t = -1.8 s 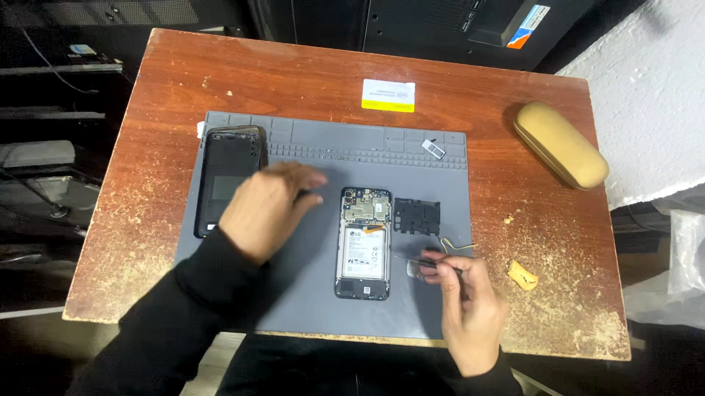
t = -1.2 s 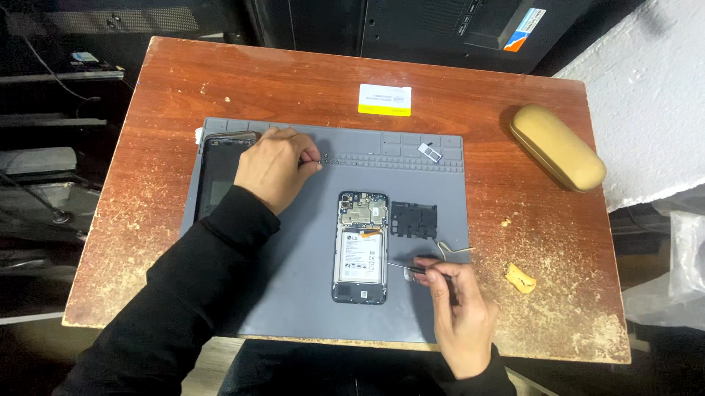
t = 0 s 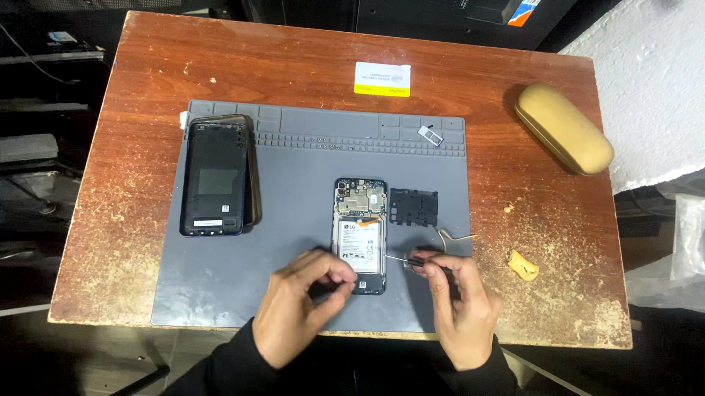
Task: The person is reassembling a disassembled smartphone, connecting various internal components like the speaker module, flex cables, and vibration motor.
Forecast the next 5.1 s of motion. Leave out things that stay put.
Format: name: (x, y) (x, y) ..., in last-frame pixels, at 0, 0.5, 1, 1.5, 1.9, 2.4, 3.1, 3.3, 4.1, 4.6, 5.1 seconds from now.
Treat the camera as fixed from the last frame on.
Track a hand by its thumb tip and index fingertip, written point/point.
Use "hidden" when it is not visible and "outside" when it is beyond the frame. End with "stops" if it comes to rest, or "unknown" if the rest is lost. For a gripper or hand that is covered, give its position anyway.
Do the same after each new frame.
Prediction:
small black precision screwdriver: (414, 263) (394, 291) (380, 297) (381, 297) (382, 297) (381, 298) (376, 298) (377, 297) stops
right hand: (431, 267)/(432, 266) (406, 302)/(407, 292) (394, 303)/(387, 296) (396, 305)/(389, 298) (398, 304)/(391, 300) (396, 305)/(391, 300) (389, 306)/(386, 300) (390, 303)/(385, 298) stops

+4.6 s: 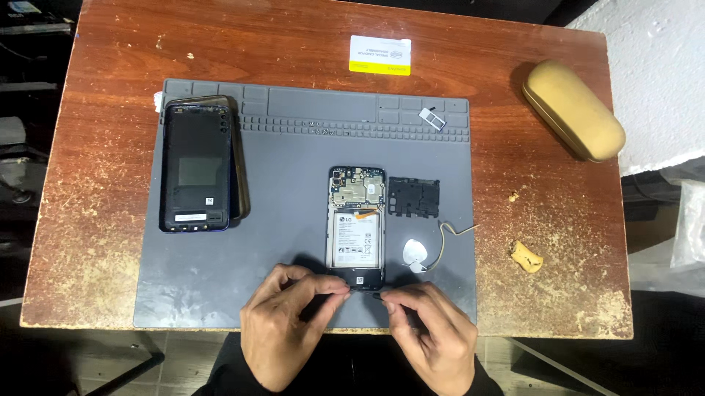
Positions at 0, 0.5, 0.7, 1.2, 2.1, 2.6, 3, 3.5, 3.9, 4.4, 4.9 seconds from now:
small black precision screwdriver: (378, 295) (381, 295) (380, 296) (378, 295) (376, 296) (377, 296) (375, 296) (371, 298) (366, 299) (361, 300) (350, 300)
right hand: (393, 302)/(387, 296) (395, 302)/(389, 296) (394, 302)/(388, 298) (392, 303)/(387, 297) (391, 304)/(385, 298) (391, 303)/(387, 302) (391, 303)/(385, 301) (385, 305)/(381, 305) (378, 307)/(375, 305) (372, 307)/(369, 305) (345, 310)/(361, 302)

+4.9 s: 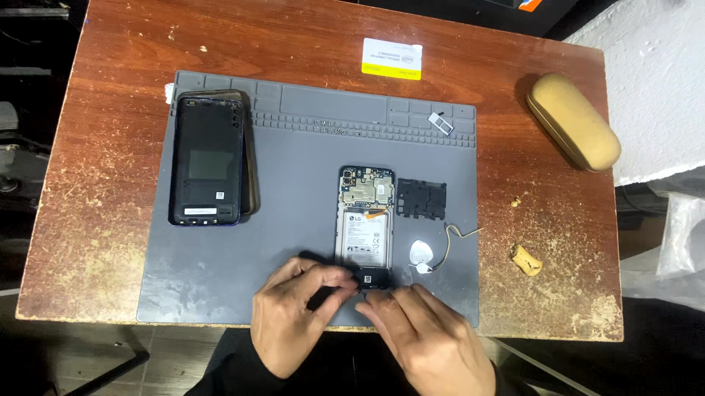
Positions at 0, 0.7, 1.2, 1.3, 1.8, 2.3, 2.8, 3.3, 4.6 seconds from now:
left hand: (352, 285)/(345, 279) (345, 291)/(347, 284) (354, 288)/(344, 294) (355, 288)/(347, 294) (357, 288)/(348, 293) stops
right hand: (359, 305)/(375, 297) (356, 295)/(377, 296) (366, 297)/(380, 293) (368, 298)/(379, 291) (371, 298)/(383, 295) (374, 299)/(386, 296) (371, 298)/(386, 293) (373, 298)/(385, 294) (382, 295)/(394, 291)

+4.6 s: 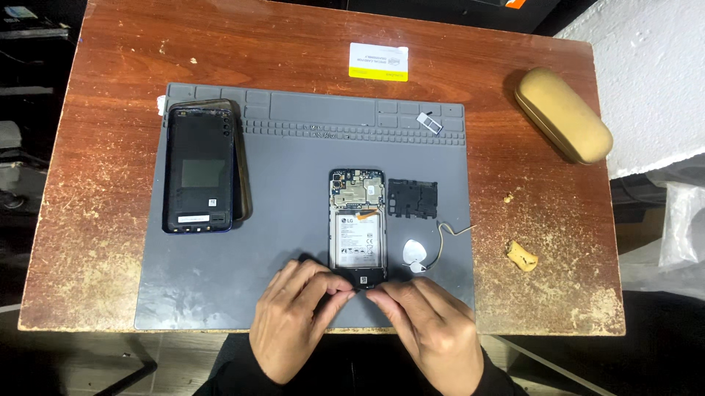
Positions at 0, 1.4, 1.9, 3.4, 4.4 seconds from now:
right hand: (372, 295)/(384, 291) (389, 294)/(394, 290) (394, 295)/(393, 279) (393, 298)/(391, 295) (394, 302)/(390, 300)

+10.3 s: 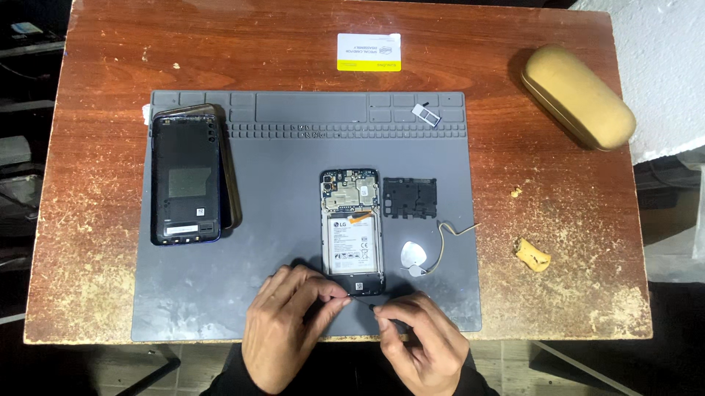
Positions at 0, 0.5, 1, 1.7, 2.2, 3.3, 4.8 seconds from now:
small black precision screwdriver: (372, 307) (370, 306) (359, 304) (346, 302) hidden hidden hidden
left hand: (347, 296)/(336, 298) (346, 298)/(335, 298) (343, 299)/(334, 299) (338, 311)/(335, 293) (338, 307)/(344, 295) (316, 306)/(313, 290) (332, 306)/(337, 299)
right hand: (383, 315)/(380, 312) (380, 317)/(377, 315) (367, 311)/(365, 306) (350, 311)/(358, 303) (344, 316)/(348, 306) (354, 317)/(351, 302) (340, 314)/(358, 308)

